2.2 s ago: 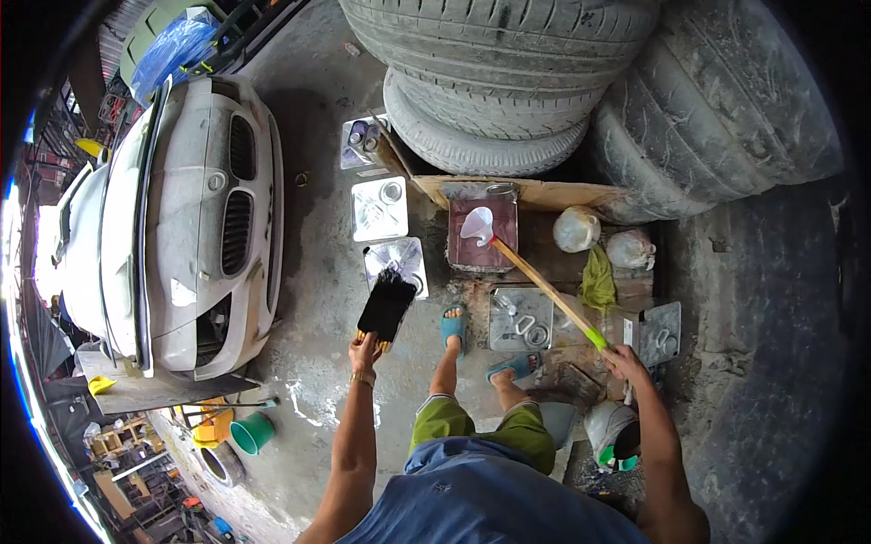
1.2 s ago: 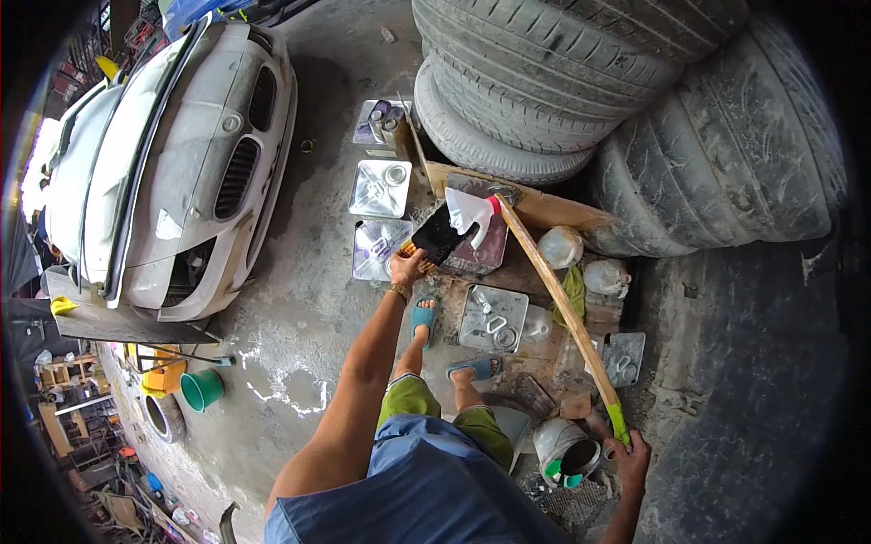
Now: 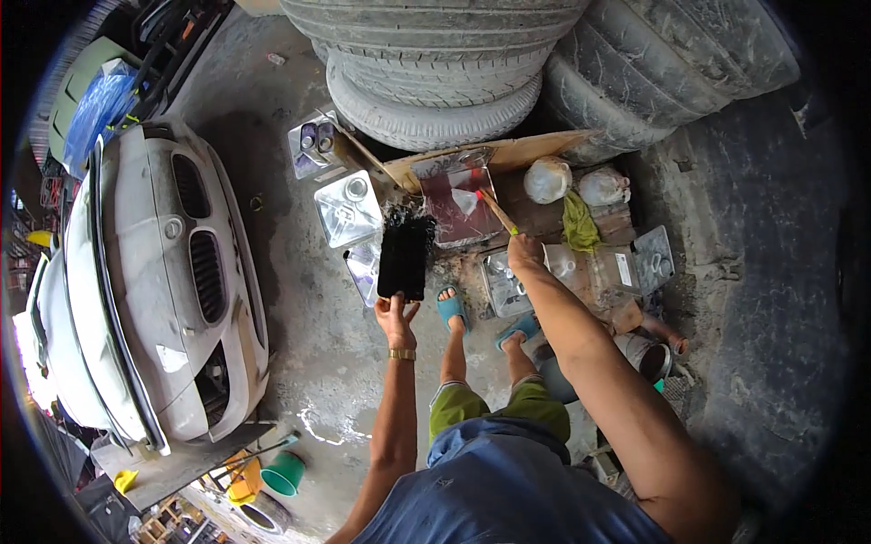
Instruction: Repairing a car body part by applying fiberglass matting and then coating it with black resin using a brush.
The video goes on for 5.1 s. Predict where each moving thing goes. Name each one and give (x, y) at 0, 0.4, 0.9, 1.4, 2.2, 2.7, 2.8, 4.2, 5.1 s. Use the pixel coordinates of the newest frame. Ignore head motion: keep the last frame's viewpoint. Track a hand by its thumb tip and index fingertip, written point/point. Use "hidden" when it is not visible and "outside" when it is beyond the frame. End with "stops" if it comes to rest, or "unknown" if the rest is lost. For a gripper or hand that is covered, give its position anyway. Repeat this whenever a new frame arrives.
cut-open rectangular resin tin: (404, 258) (403, 268) (401, 276) (414, 250) (442, 213) (404, 232) (402, 233) (397, 255) (441, 211)
long wooden-handled plastic scoop: (495, 212) (486, 222) (517, 238) (565, 232) (597, 222) (535, 239) (516, 227) (561, 241) (627, 222)
left hand: (396, 292)/(393, 292) (395, 305)/(388, 302) (396, 311)/(388, 308) (413, 281)/(401, 287) (436, 236)/(421, 243) (405, 263)/(399, 266) (398, 266)/(393, 268) (394, 286)/(386, 288) (436, 242)/(424, 246)
right hand: (517, 241)/(518, 246) (524, 246)/(530, 246) (590, 272)/(592, 280) (673, 322)/(680, 328) (705, 359)/(715, 352) (611, 300)/(613, 300) (568, 270)/(573, 271) (661, 321)/(664, 321) (726, 356)/(732, 349)

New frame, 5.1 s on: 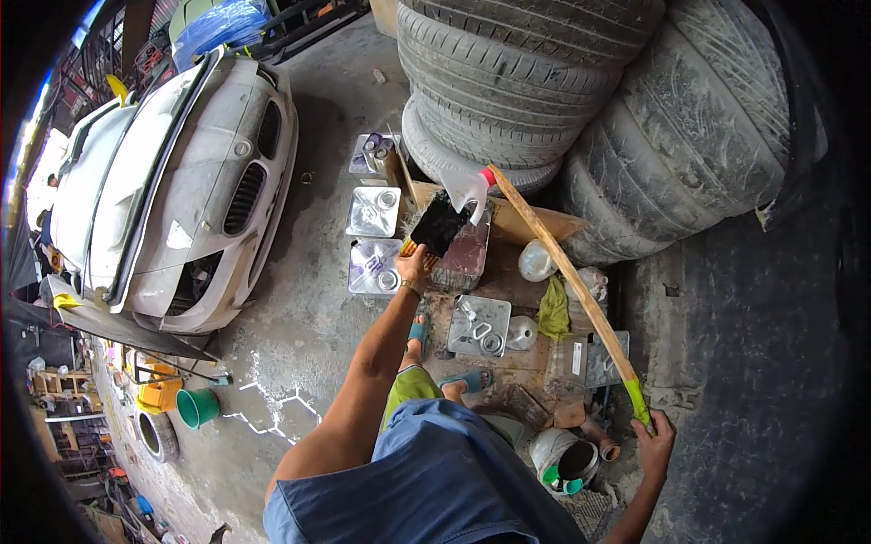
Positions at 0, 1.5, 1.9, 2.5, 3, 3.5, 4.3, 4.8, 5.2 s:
cut-open rectangular resin tin: (438, 226) (399, 215) (412, 211) (356, 238) (221, 401) (203, 489) (166, 512) (177, 527) outside
long wooden-handled plastic scoop: (568, 272) (480, 272) (480, 272) (480, 272) (480, 272) hidden hidden hidden hidden
left hand: (424, 243)/(415, 247) (391, 239)/(366, 222) (394, 231)/(386, 231) (353, 273)/(356, 276) (233, 427)/(236, 425) (215, 500)/(221, 500) (172, 515)/(177, 515) (177, 528)/(187, 527) outside/(188, 542)
right hand: (637, 423)/(646, 418) (521, 348)/(536, 346) (505, 405)/(506, 403) (521, 433)/(519, 432) (455, 399)/(459, 397) (326, 398)/(336, 396) (169, 449)/(172, 449) (165, 436)/(166, 436) (144, 462)/(146, 461)

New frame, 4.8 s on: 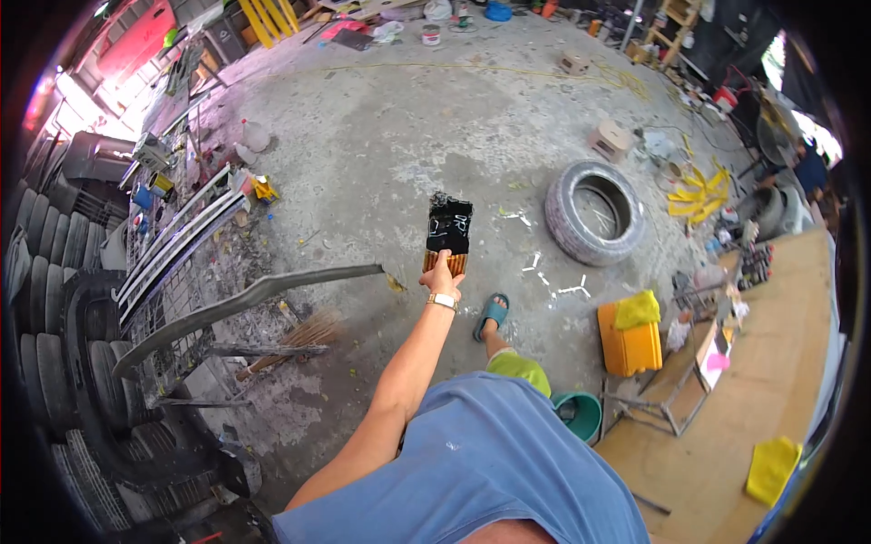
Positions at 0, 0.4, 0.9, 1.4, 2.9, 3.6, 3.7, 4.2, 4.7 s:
cut-open rectangular resin tin: (448, 234) (404, 164) (331, 158) (291, 133) (265, 157) (269, 157) stops
small translucent bottle with white cap: (245, 154) (245, 154) (245, 154) (245, 154) (248, 153) (271, 131) stops
left hand: (446, 250)/(435, 262) (398, 185)/(407, 190) (336, 166)/(343, 172) (292, 140)/(297, 140) (271, 154)/(272, 160) stops
right hand: (583, 428)/(581, 429) (595, 224)/(592, 226) (501, 142)/(501, 146) (453, 80)/(455, 83) (251, 152)/(250, 152) (269, 145)/(269, 144) stops

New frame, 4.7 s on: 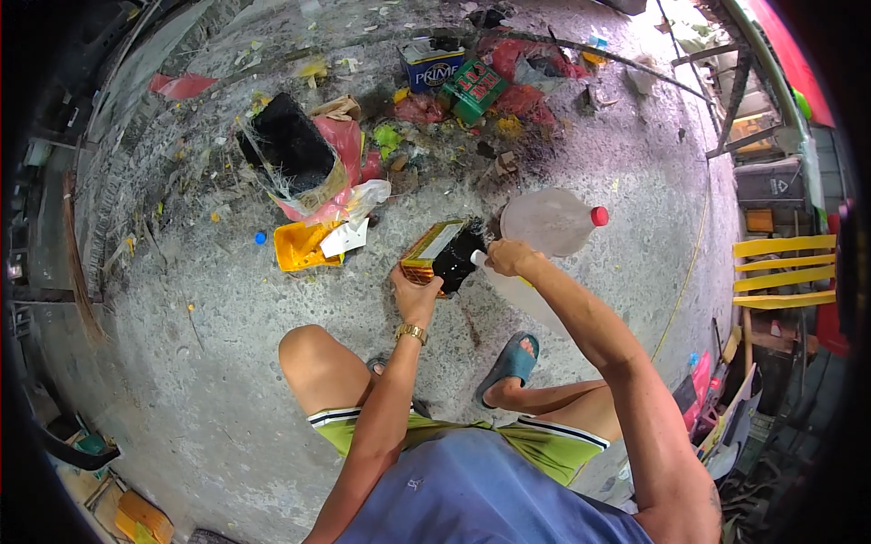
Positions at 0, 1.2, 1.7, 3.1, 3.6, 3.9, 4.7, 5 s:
cut-open rectangular resin tin: (444, 256) (384, 312) (393, 358) (798, 362) (809, 214) (800, 205) (789, 191) (799, 173)
small translucent bottle with white cap: (520, 292) (464, 204) stops
wooden-handled paintbrush: hidden outside outside (744, 170) (770, 206) (702, 142) (713, 152) (792, 192)
left hand: (438, 277)/(406, 264) (385, 371)/(369, 369) (406, 507)/(354, 491) unknown
right hand: (486, 264)/(495, 259) (509, 249)/(506, 247) unknown

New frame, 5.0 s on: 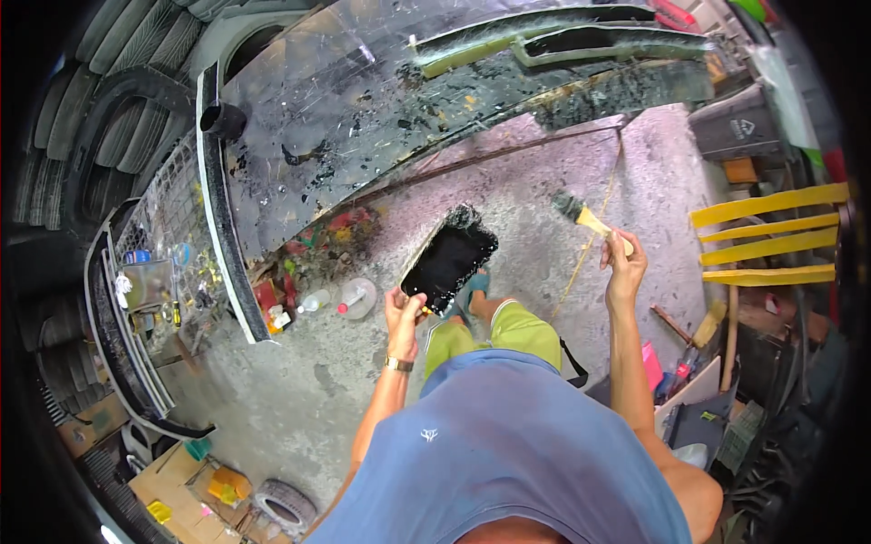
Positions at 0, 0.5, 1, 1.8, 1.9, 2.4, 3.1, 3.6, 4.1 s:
cut-open rectangular resin tin: (448, 262) (536, 223) (629, 157) (640, 100) (637, 103) (646, 97) (643, 101) stops
wooden-handled paintbrush: (588, 220) (552, 215) (606, 157) (632, 118) (629, 110) (623, 109) (614, 105) (638, 86) (634, 72)
left hand: (421, 295)/(405, 286) (510, 251)/(492, 242) (622, 174)/(589, 166) (640, 112)/(611, 113) (641, 116)/(613, 119) (657, 111)/(635, 125) (654, 116)/(636, 132) (653, 123)/(635, 136) (655, 126)/(637, 137)
right hand: (610, 231)/(606, 228) (607, 232)/(606, 224) (667, 145)/(665, 143) (668, 84)/(668, 86) (667, 80)/(668, 81) (667, 74)/(666, 76) (657, 70)/(653, 73) (671, 52)/(667, 53) (666, 50)/(663, 45)

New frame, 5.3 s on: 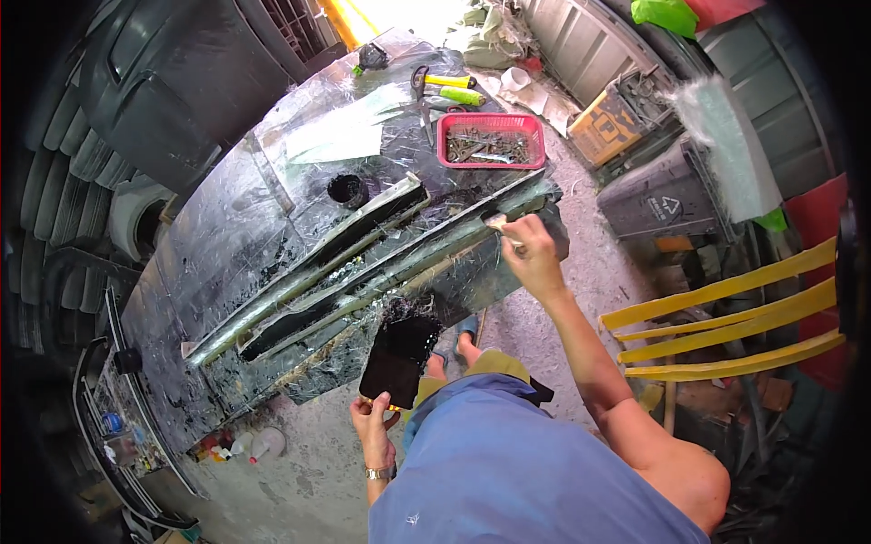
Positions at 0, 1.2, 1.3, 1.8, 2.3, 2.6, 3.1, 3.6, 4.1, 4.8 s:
cut-open rectangular resin tin: (399, 356) (363, 391) (367, 382) (434, 335) (459, 316) (440, 336) (433, 331) (462, 311) (443, 336) (419, 362)
wooden-handled paintbrush: (499, 224) (330, 334) (361, 333) (477, 299) (542, 195) (489, 225) (475, 295) (542, 219) (482, 230) (394, 278)
left hand: (383, 394)/(370, 394) (353, 424)/(340, 423) (358, 417)/(341, 415) (418, 377)/(404, 378) (445, 356)/(428, 360) (427, 372)/(406, 372) (426, 369)/(399, 369) (449, 351)/(423, 351) (432, 374)/(406, 374) (412, 396)/(390, 396)
right hand: (505, 242)/(503, 231) (356, 350)/(343, 339) (386, 343)/(373, 331) (491, 293)/(483, 292) (546, 217)/(543, 205) (490, 250)/(488, 243) (496, 300)/(487, 290) (558, 225)/(554, 221) (485, 247)/(485, 239) (410, 292)/(405, 283)

